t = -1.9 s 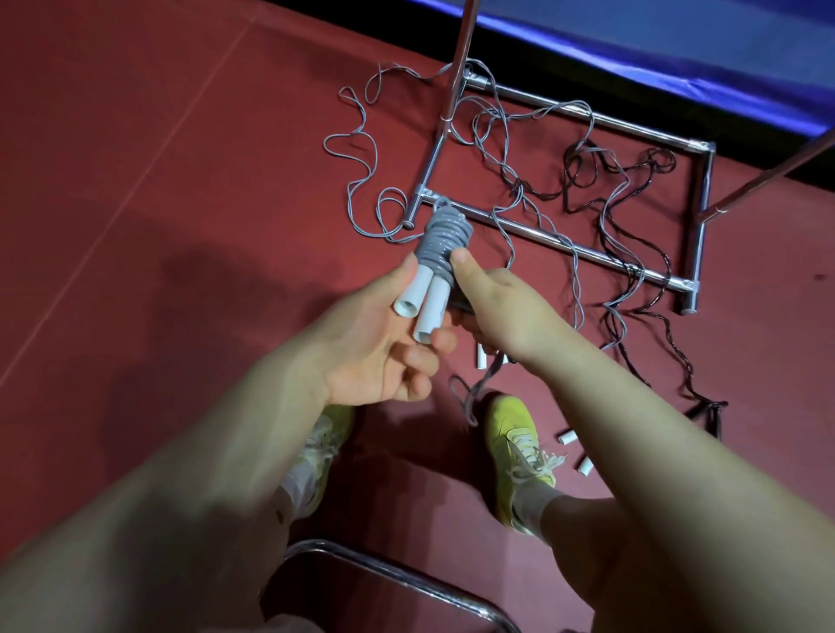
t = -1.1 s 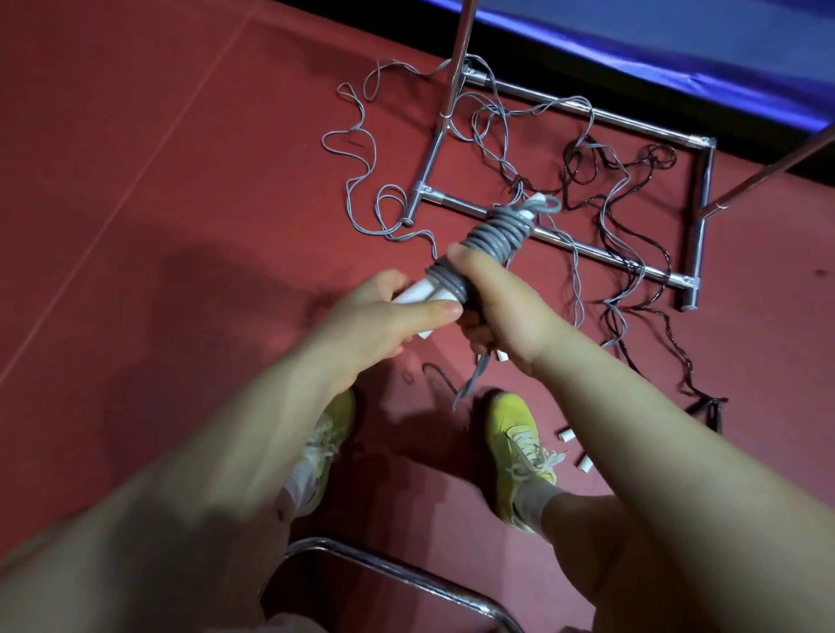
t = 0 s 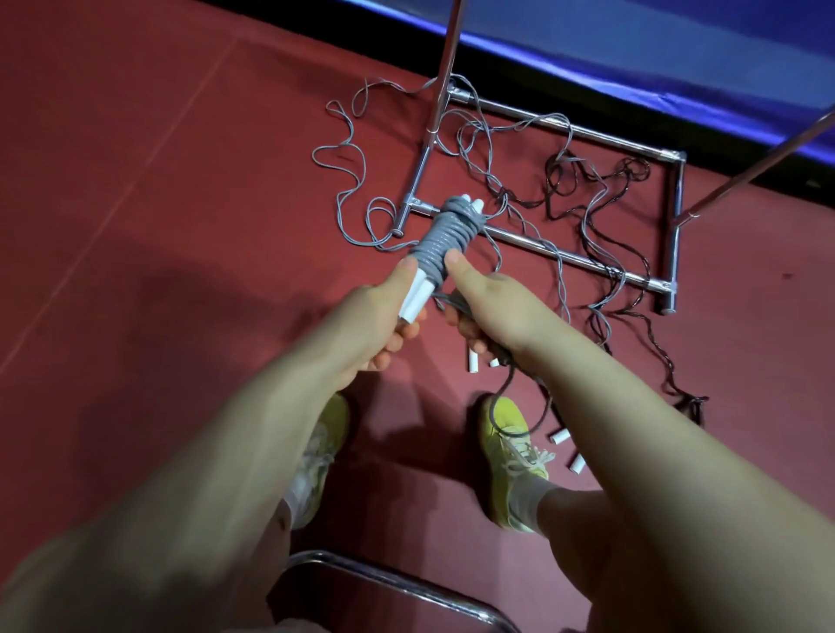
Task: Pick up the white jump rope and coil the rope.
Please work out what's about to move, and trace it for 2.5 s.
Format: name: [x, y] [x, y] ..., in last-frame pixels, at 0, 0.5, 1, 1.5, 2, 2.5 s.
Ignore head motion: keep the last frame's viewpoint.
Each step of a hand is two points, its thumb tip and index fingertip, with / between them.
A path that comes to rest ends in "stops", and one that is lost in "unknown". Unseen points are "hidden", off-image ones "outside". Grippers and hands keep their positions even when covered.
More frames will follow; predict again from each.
white-handled jump rope with gray cord: [440, 251] [458, 250] [504, 229] [696, 319] hidden hidden
left hand: [413, 253]/[429, 313] [438, 288]/[409, 287] [434, 241]/[496, 324] [575, 304]/[587, 460] unknown
right hand: [442, 249]/[451, 321] [438, 232]/[439, 293] [483, 221]/[471, 259] [675, 307]/[720, 466] unknown

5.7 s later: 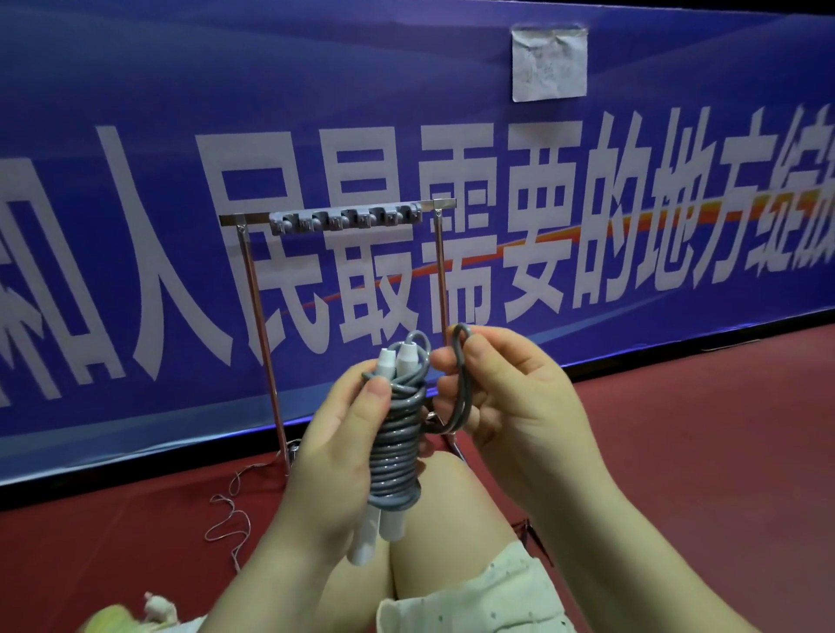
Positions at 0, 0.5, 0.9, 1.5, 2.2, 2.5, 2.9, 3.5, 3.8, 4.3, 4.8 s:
white-handled jump rope with gray cord: [395, 441] [385, 452] [390, 464] [387, 477] [389, 475] [403, 483] [394, 500] [403, 496] [398, 498] [420, 490] [398, 475]
left hand: [414, 377]/[424, 369] [390, 400]/[403, 357] [401, 423]/[423, 380] [409, 435]/[438, 393] [411, 430]/[434, 405] [415, 429]/[444, 397] [418, 449]/[452, 404] [420, 448]/[459, 405] [417, 455]/[463, 413] [435, 439]/[471, 404] [404, 393]/[402, 375]
right hand: [463, 351]/[439, 344] [441, 377]/[418, 382] [448, 393]/[406, 410] [446, 412]/[456, 422] [439, 394]/[434, 404] [455, 402]/[471, 403] [443, 425]/[466, 426] [441, 412]/[463, 422] [437, 420]/[458, 424] [477, 362]/[460, 389] [438, 391]/[441, 394]

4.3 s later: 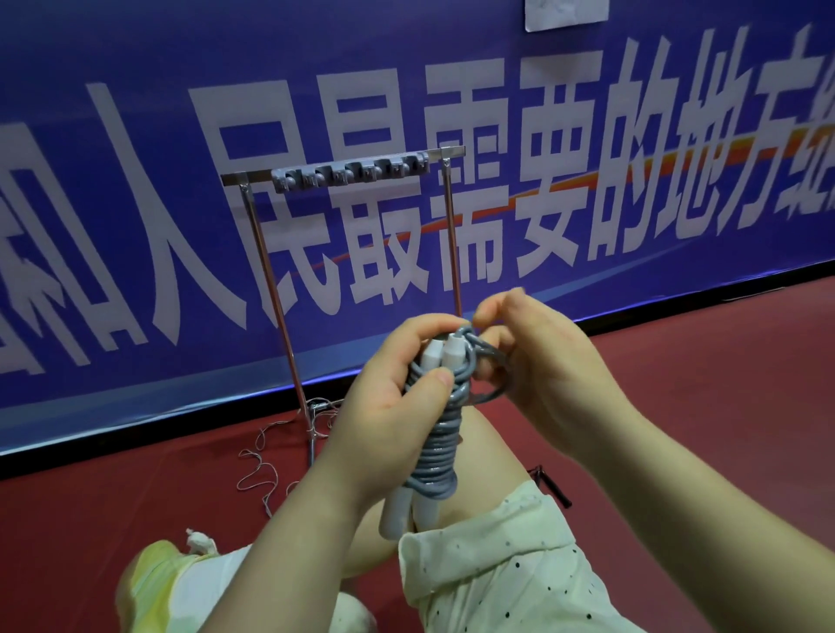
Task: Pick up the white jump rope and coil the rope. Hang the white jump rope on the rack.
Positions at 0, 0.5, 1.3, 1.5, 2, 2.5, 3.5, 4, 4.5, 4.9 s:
white-handled jump rope with gray cord: [434, 428] [412, 415] [417, 411] [404, 367] [355, 262] [303, 230] [316, 216] [316, 216] hidden hidden
left hand: [448, 375]/[483, 336] [415, 333]/[412, 314] [462, 373]/[407, 266] [435, 313]/[422, 300] [351, 225]/[362, 241] [291, 212]/[292, 210] [274, 240]/[278, 247] [297, 304]/[298, 309] [311, 441]/[314, 444] [332, 502]/[333, 505]
right hand: [490, 296]/[472, 326] [450, 330]/[452, 332] [427, 316]/[429, 348] [414, 271]/[415, 290] [360, 179]/[361, 191] [302, 197]/[296, 205] [310, 200]/[314, 211] [313, 302]/[320, 311] [345, 432]/[351, 437] [375, 515]/[381, 499]

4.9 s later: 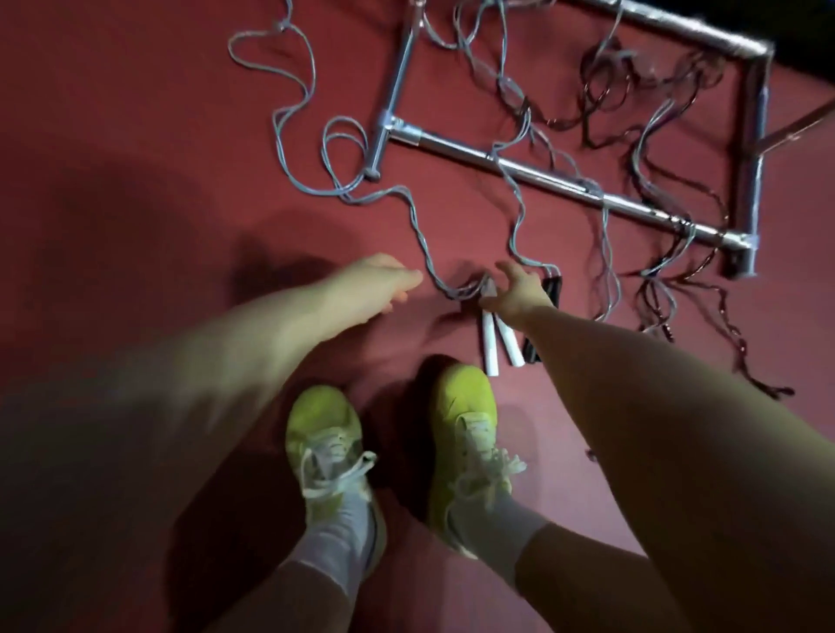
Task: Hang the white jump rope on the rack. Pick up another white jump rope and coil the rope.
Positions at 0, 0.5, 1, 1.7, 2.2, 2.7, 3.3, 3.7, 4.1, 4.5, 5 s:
right hand: [478, 305]/[496, 273] [486, 295]/[497, 299] unknown

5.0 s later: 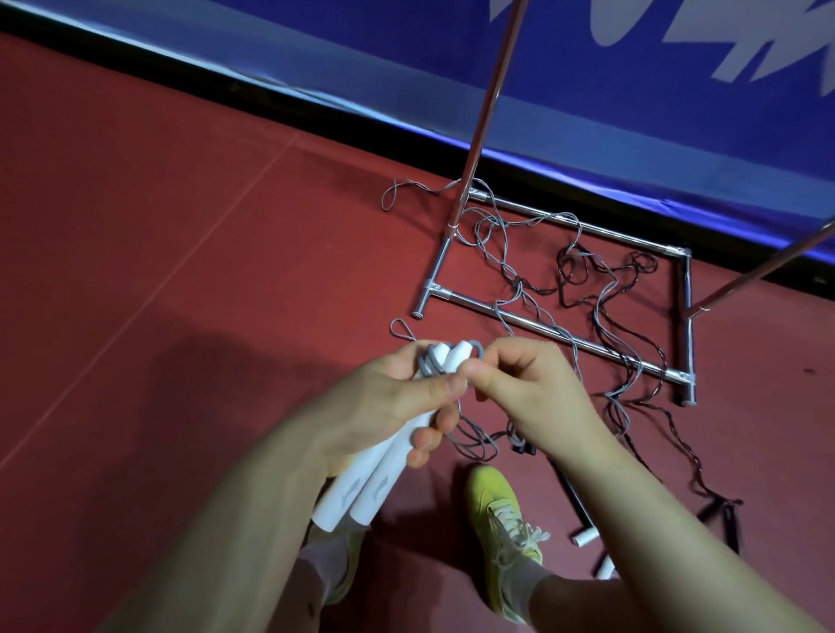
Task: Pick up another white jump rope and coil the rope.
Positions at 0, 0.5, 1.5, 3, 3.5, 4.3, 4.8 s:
white-handled jump rope with gray cord: [394, 435] [385, 423] [366, 436] [401, 405] [401, 399] [402, 392] [428, 403]
left hand: [476, 385]/[476, 365] [436, 337]/[440, 348] [424, 384]/[422, 389] [436, 377]/[443, 385] unknown
right hand: [458, 366]/[484, 395] [438, 341]/[473, 386] [467, 384]/[481, 405] [455, 325]/[449, 370] unknown

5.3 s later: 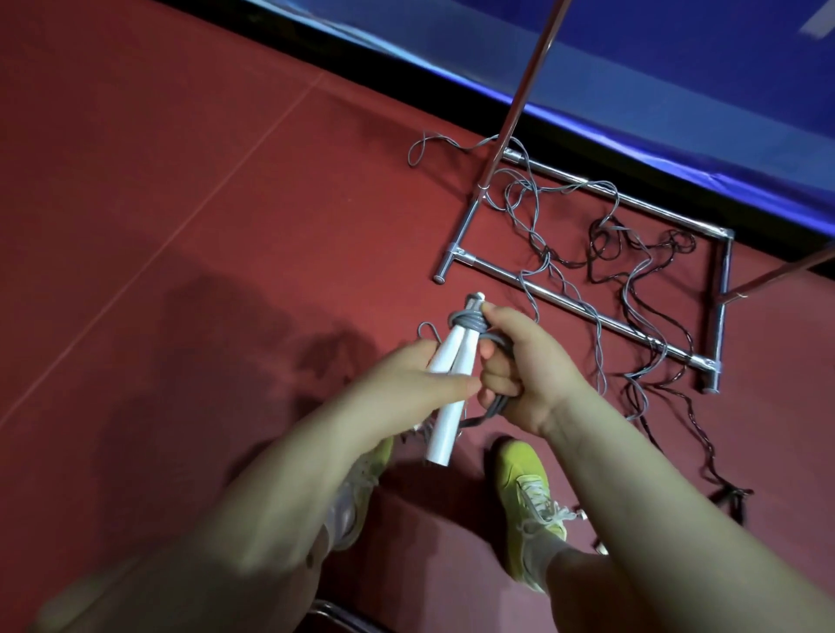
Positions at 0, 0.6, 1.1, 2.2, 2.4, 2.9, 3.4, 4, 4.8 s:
white-handled jump rope with gray cord: [454, 372] [448, 358] [458, 348] [447, 368] [446, 379] [443, 353] [450, 354] [479, 355] [450, 370]
left hand: [475, 372]/[475, 368] [455, 324]/[465, 372] [469, 351]/[440, 355] [452, 331]/[452, 371] [453, 349]/[448, 396] [442, 332]/[428, 384] [469, 364]/[436, 361] [464, 324]/[511, 401] [442, 338]/[449, 396]
right hand: [479, 307]/[489, 348] [493, 301]/[494, 358] [471, 304]/[483, 369] [478, 301]/[462, 352] [473, 328]/[470, 385] [470, 317]/[455, 371] [469, 304]/[475, 351] [518, 295]/[491, 326] [485, 320]/[513, 378]

